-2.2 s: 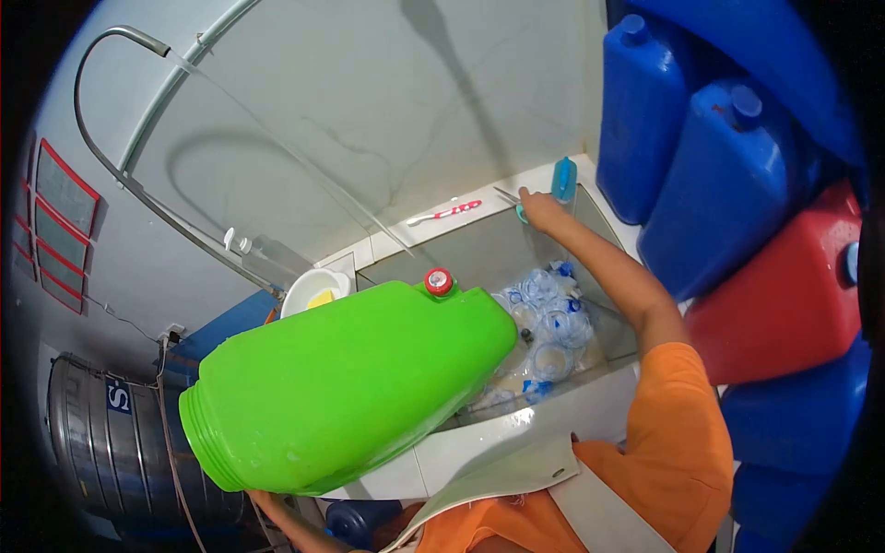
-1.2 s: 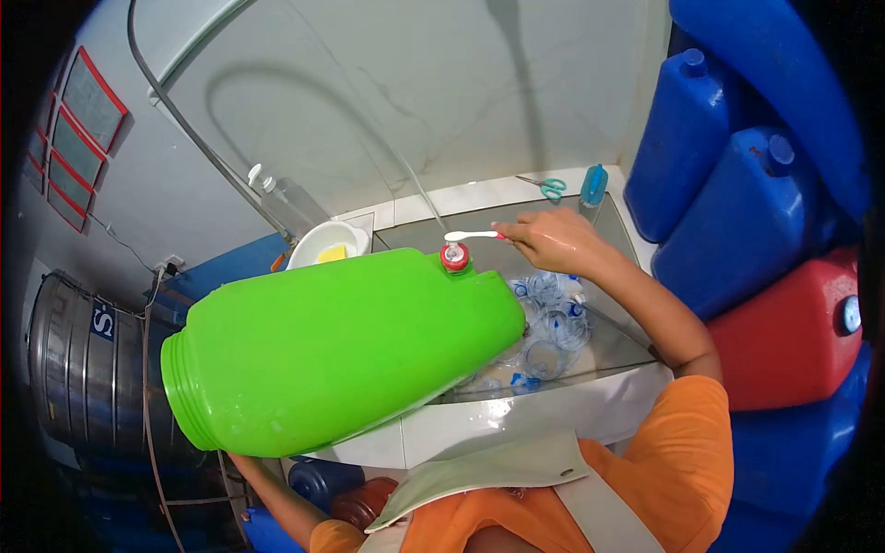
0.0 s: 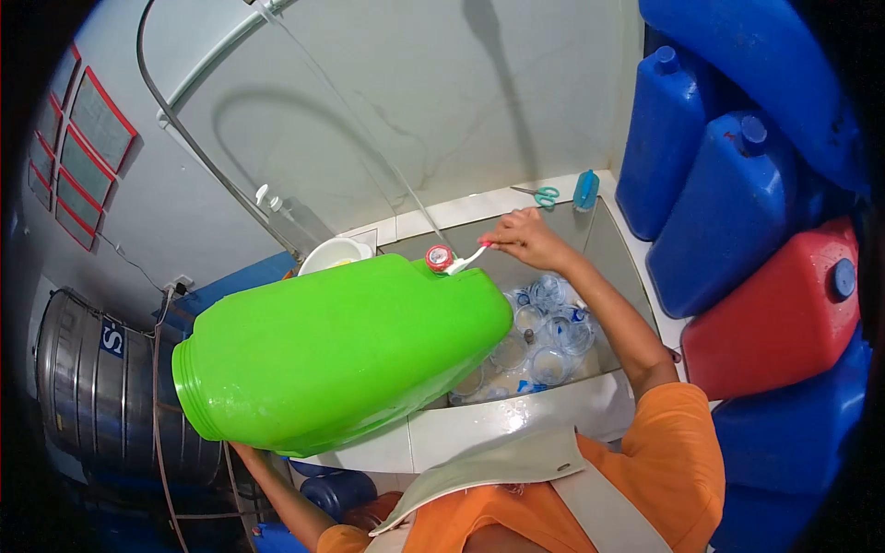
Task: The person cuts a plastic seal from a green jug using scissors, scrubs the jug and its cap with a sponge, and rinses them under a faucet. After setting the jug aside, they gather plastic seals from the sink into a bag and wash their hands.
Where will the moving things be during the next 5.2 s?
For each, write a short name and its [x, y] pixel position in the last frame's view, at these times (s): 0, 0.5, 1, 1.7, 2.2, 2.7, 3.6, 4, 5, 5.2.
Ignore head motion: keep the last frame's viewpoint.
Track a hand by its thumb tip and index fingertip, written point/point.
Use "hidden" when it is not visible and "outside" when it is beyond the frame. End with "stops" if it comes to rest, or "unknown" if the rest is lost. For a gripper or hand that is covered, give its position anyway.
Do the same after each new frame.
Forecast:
large green jug with red spigot: hidden hidden hidden [473, 323] [477, 319] [477, 308] [476, 309] [474, 319] [311, 300] [361, 305]
pink and white toothbrush: [474, 254] [479, 250] [482, 206] [490, 207] stops
right hand: [490, 251]/[478, 244] [495, 251]/[488, 246] [494, 208]/[489, 200] [416, 206]/[415, 215] [428, 225]/[430, 232] [423, 226]/[423, 235] [421, 220]/[420, 229] [458, 286]/[432, 263] [316, 144]/[337, 125] [329, 153]/[348, 133]

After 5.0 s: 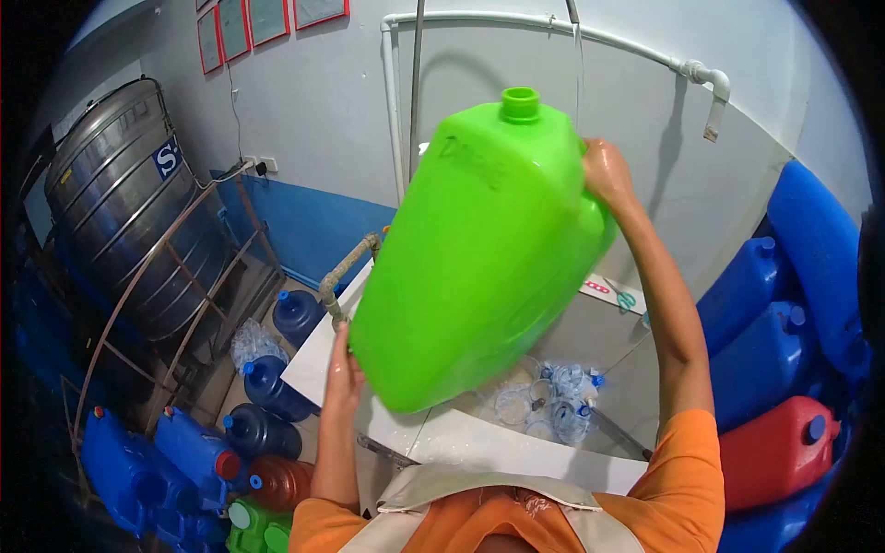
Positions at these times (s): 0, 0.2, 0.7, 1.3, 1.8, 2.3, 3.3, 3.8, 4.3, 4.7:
large green jug with red spigot: [477, 256] [507, 287] [485, 290] [537, 298] [609, 328] [572, 340] [541, 351] [551, 347] [516, 359] [537, 350]
left hand: [356, 329]/[386, 330] [388, 357]/[415, 358] [354, 357]/[380, 356] [371, 296]/[388, 280] [710, 294]/[704, 257] [486, 269]/[477, 260] [547, 314]/[545, 298] [568, 314]/[560, 297] [510, 316]/[500, 341] [534, 322]/[522, 310]
right hand: [562, 156]/[575, 154] [555, 167]/[570, 163] [543, 177]/[562, 175] [628, 276]/[627, 264] [593, 361]/[588, 352] [660, 336]/[664, 326] [553, 256]/[546, 260] [552, 252]/[546, 258] [550, 263]/[549, 270] [552, 259]/[547, 262]

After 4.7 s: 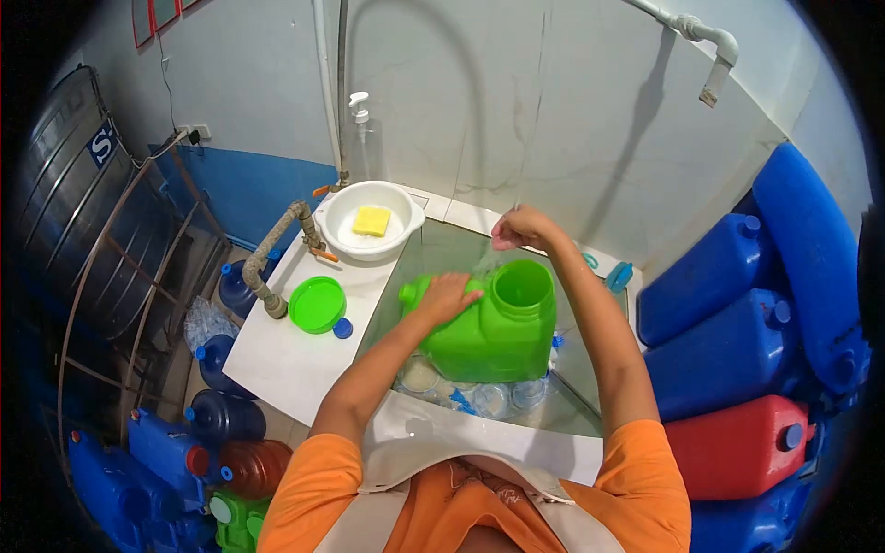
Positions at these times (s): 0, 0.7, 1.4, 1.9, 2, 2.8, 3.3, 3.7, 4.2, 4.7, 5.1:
large green jug with red spigot: [488, 325] [491, 334] [453, 277] [406, 285] [387, 248] [370, 256] [392, 236] [373, 242] [399, 249] [516, 277] [583, 280]
left hand: [484, 294]/[470, 279] [486, 302]/[487, 298] [347, 353]/[379, 348] [273, 366]/[309, 357] [259, 349]/[296, 338] [238, 349]/[269, 336] [251, 336]/[283, 324] [233, 341]/[264, 332] [254, 342]/[286, 329] [361, 255]/[378, 199] [320, 229]/[325, 225]
right hand: [504, 223]/[498, 227] [492, 299]/[491, 265] [506, 126]/[523, 108] [492, 135]/[514, 129] [500, 111]/[523, 109] [480, 119]/[507, 122] [500, 113]/[524, 114] [501, 117]/[524, 124] [496, 117]/[517, 115] [578, 291]/[584, 277] [526, 332]/[539, 320]

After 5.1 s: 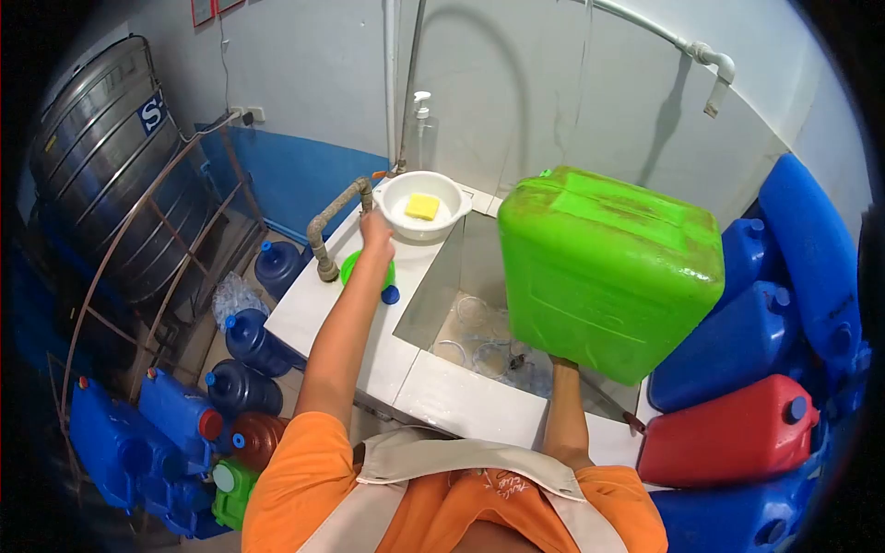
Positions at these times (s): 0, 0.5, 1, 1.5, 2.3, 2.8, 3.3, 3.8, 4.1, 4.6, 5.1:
large green jug with red spigot: [608, 271] [626, 288] [631, 283] [622, 289] [609, 291] [599, 287] [613, 288] [622, 273] [627, 263] [559, 320] [585, 334]
small blue cap: [390, 294] [390, 294] [390, 294] [390, 294] [390, 294] [390, 294] [390, 294] [390, 294] [394, 294] [402, 292] [515, 260]
left hand: [384, 201]/[387, 199] [379, 197]/[378, 197] [368, 186]/[371, 192] [371, 186]/[372, 191] [384, 194]/[375, 194] [383, 197]/[374, 195] [399, 225]/[390, 214] [499, 244]/[498, 217] [415, 280]/[425, 255] [402, 296]/[412, 284] [527, 248]/[528, 252]

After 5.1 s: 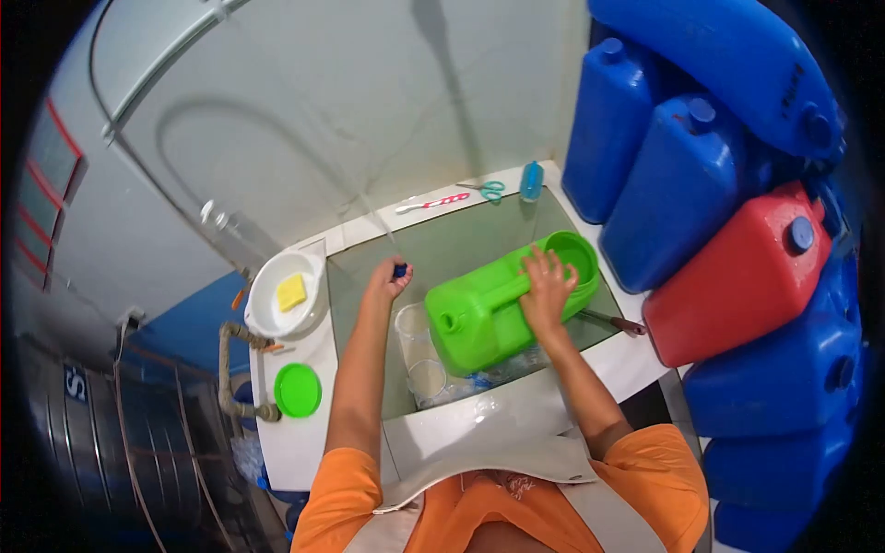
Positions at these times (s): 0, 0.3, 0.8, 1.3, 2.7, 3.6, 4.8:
large green jug with red spigot: [506, 304] [516, 313] [504, 319] [508, 339] [503, 342] [514, 338] [512, 334]
small blue cap: [400, 271] [423, 265] [422, 326] [446, 371] hidden [448, 369] [448, 369]
wide green lid: [297, 390] [297, 390] [297, 390] [297, 390] [297, 390] [297, 388] [385, 242]
left hand: [399, 254]/[403, 256] [421, 258]/[425, 256] [423, 313]/[427, 309] [455, 364]/[441, 350] [444, 353]/[434, 355] [332, 389]/[317, 382] [394, 270]/[393, 257]
right hand: [535, 276]/[533, 258] [545, 299]/[544, 281] [525, 313]/[526, 284] [534, 336]/[532, 310] [525, 344]/[521, 319] [562, 304]/[554, 286] [411, 256]/[403, 251]

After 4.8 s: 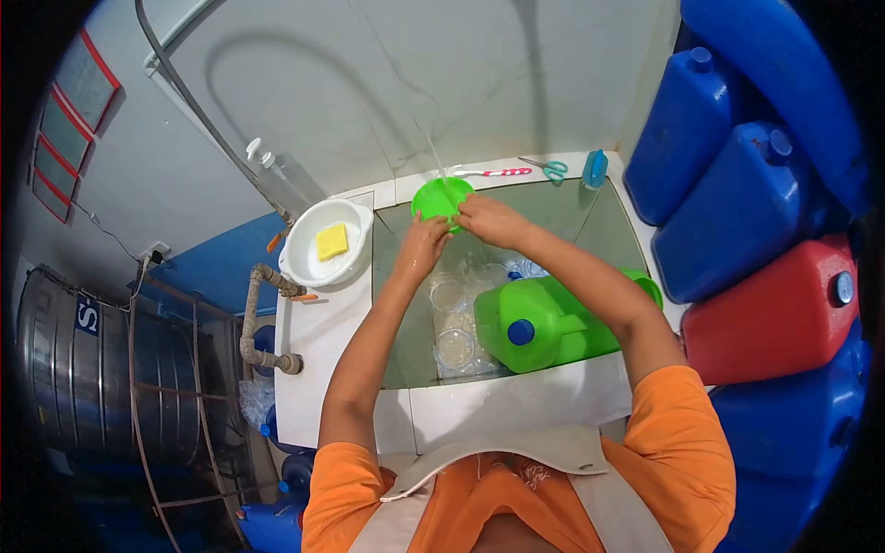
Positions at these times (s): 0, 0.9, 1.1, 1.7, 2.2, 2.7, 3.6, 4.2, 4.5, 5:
large green jug with red spigot: [560, 321] [566, 327] [549, 327] [534, 329] [468, 380] outside outside outside outside outside
small blue cap: [521, 332] [521, 332] [521, 332] [441, 372] [342, 468] outside hidden outside outside outside
wide green lid: [442, 203] [645, 277] [617, 320] [592, 330] [503, 383] outside outside outside outside outside
left hand: [451, 234]/[452, 220] [566, 326]/[565, 309] [541, 332]/[538, 316] [525, 335]/[525, 322] [439, 360]/[424, 353] outside outside outside outside outside
right hand: [471, 223]/[462, 216] [649, 238]/[639, 236] [617, 286]/[614, 268] [594, 299]/[618, 278] [661, 223]/[629, 218] [491, 373]/[454, 349] outside outside outside/[371, 550] [350, 531]/[348, 523]

